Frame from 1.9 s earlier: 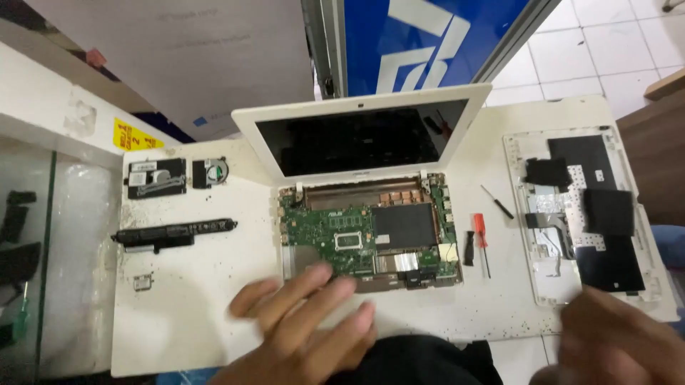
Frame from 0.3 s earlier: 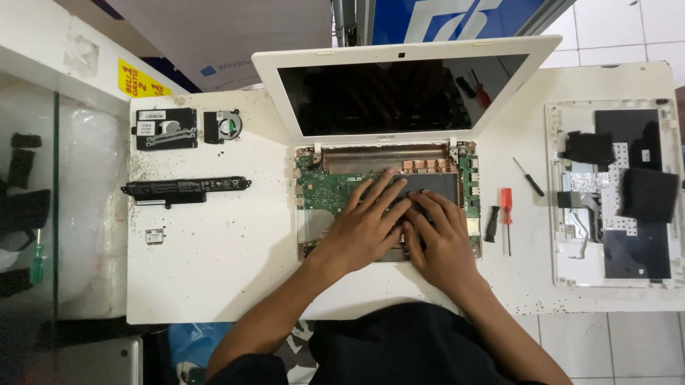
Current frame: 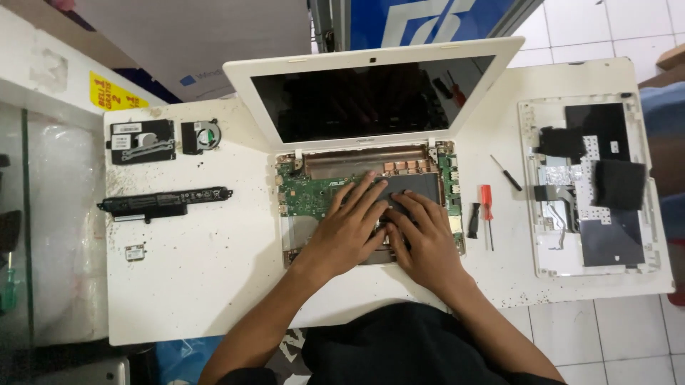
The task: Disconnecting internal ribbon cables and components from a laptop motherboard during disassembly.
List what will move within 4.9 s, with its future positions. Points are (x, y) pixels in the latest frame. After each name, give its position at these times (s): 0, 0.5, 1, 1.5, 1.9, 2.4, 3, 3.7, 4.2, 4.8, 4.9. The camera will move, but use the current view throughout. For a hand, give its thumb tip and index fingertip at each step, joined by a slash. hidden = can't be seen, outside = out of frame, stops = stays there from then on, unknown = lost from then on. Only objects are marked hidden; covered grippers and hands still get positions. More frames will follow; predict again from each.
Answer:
left hand: (387, 232)/(386, 207) (387, 231)/(386, 204) (387, 231)/(388, 207) (376, 218)/(377, 198) (384, 230)/(380, 217) (396, 244)/(391, 222) (373, 244)/(372, 222) (312, 193)/(317, 193) (308, 195)/(311, 194) (301, 220)/(296, 218) (300, 240)/(295, 234)
right hand: (389, 223)/(387, 213) (389, 226)/(387, 213) (390, 225)/(387, 214) (435, 221)/(430, 210) (458, 225)/(461, 211) (423, 238)/(416, 229) (402, 241)/(394, 220) (414, 254)/(408, 228) (399, 257)/(388, 238) (390, 270)/(378, 257) (385, 274)/(373, 263)

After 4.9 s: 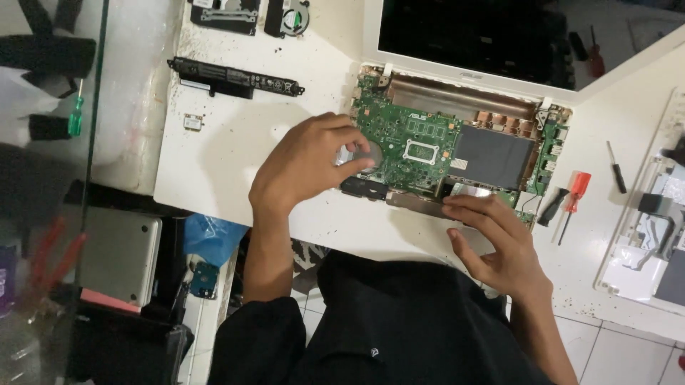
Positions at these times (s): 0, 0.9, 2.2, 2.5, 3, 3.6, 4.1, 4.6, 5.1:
small black brush: (552, 207) (552, 207) (552, 207) (555, 204) (572, 201) (538, 200) (502, 189) (469, 160) (437, 158)
left hand: (368, 161)/(362, 154) (371, 176)/(371, 173) (435, 179)/(439, 174) (438, 185)/(442, 180) (460, 207)/(489, 196) (464, 222)/(482, 215) (386, 129)/(396, 121) (388, 92)/(387, 91) (418, 170)/(425, 143)
right hand: (446, 226)/(439, 211) (465, 224)/(457, 217) (563, 195)/(576, 197) (561, 195)/(571, 198) (578, 207)/(587, 211) (547, 203)/(571, 187) (518, 202)/(533, 187) (470, 165)/(477, 149) (451, 167)/(447, 151)

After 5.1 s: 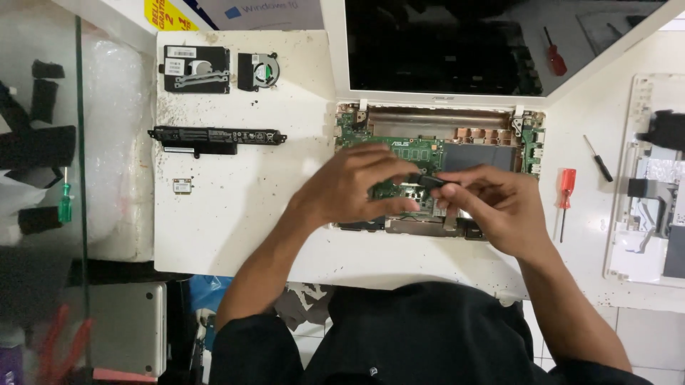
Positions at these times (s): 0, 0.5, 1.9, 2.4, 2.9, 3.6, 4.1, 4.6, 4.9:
small black brush: (430, 182) (427, 192) (419, 207) (410, 199) (372, 202) (339, 188) (352, 160) (339, 148) (326, 157)
left hand: (415, 203)/(416, 172) (417, 187)/(405, 197) (404, 193)/(409, 208) (389, 181)/(378, 173) (355, 203)/(342, 198) (334, 175)/(329, 167) (320, 154)/(310, 153) (319, 153)/(317, 149) (318, 154)/(320, 142)
right hand: (446, 193)/(439, 179) (436, 196)/(433, 203) (412, 213)/(417, 206) (407, 207)/(410, 201) (373, 216)/(370, 211) (335, 212)/(341, 211) (347, 172)/(351, 166) (336, 157)/(339, 151) (320, 172)/(322, 170)

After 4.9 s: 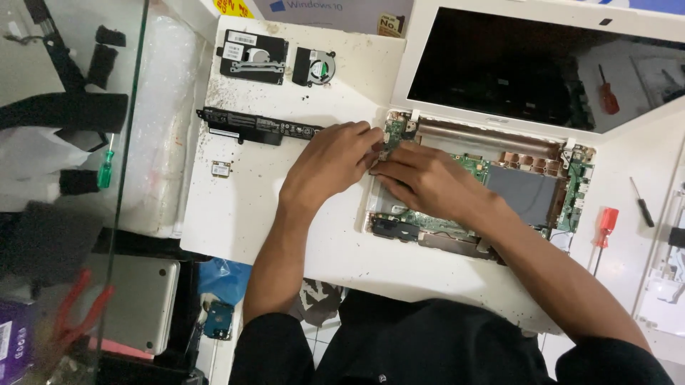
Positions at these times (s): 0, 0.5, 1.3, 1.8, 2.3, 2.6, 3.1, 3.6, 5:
small black brush: (385, 164) (399, 166) (396, 154) (394, 147) hidden hidden hidden (401, 149) (425, 168)
left hand: (371, 160)/(375, 148) (370, 159)/(374, 148) (363, 148)/(370, 143) (364, 145)/(371, 142) (370, 147)/(372, 143) (370, 148)/(373, 140) (370, 149)/(373, 143) (373, 152)/(376, 144) (410, 181)/(411, 168)
right hand: (378, 178)/(378, 176) (384, 168)/(385, 163) (371, 159)/(370, 155) (388, 146)/(387, 141) (395, 133)/(391, 128) (389, 128)/(385, 123) (392, 120)/(388, 118) (400, 156)/(395, 152) (429, 178)/(435, 175)

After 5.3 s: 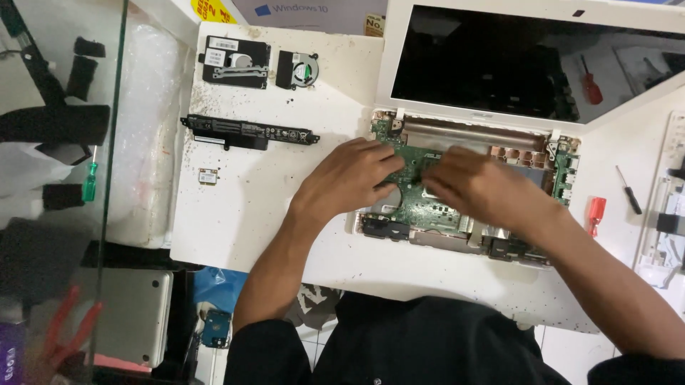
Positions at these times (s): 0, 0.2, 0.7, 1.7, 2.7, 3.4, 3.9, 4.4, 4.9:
small black brush: (422, 176) (416, 211) (412, 201) (387, 214) (376, 204) (416, 214) (443, 197) (454, 208) (462, 208)
left hand: (393, 188)/(398, 171) (394, 187)/(401, 171) (397, 212)/(393, 202) (371, 216)/(370, 219) (356, 205)/(356, 208) (392, 208)/(393, 206) (408, 205)/(406, 206) (416, 205)/(414, 204) (423, 204)/(418, 204)
right hand: (424, 190)/(428, 188) (424, 225)/(429, 221) (405, 228)/(420, 225) (391, 222)/(389, 215) (373, 216)/(376, 213) (416, 235)/(413, 228) (437, 220)/(435, 215) (450, 219)/(452, 215) (460, 232)/(458, 226)

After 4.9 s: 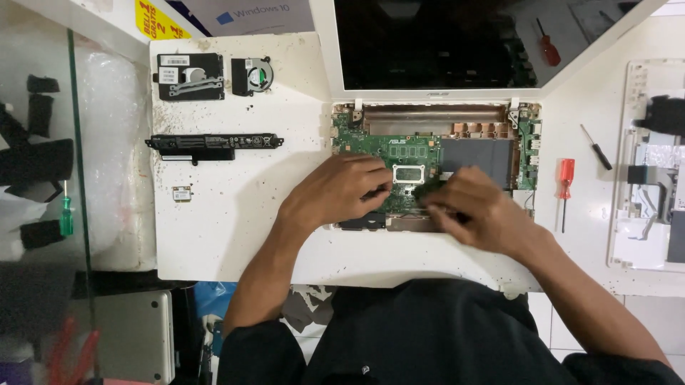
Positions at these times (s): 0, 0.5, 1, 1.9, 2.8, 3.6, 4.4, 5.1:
small black brush: (427, 189) (435, 186) (450, 154) (401, 171) (371, 176) (354, 167) hidden hidden
left hand: (388, 190)/(385, 191) (398, 194)/(395, 193) (399, 193)/(397, 192) (374, 162)/(375, 156) (349, 160)/(347, 157) (333, 149)/(330, 150) (327, 151)/(330, 146) (322, 152)/(323, 143)
right hand: (427, 213)/(425, 208) (431, 201)/(428, 193) (435, 175)/(435, 170) (402, 172)/(405, 167) (364, 178)/(365, 172) (353, 172)/(348, 168) (340, 170)/(334, 164) (331, 162)/(327, 157)

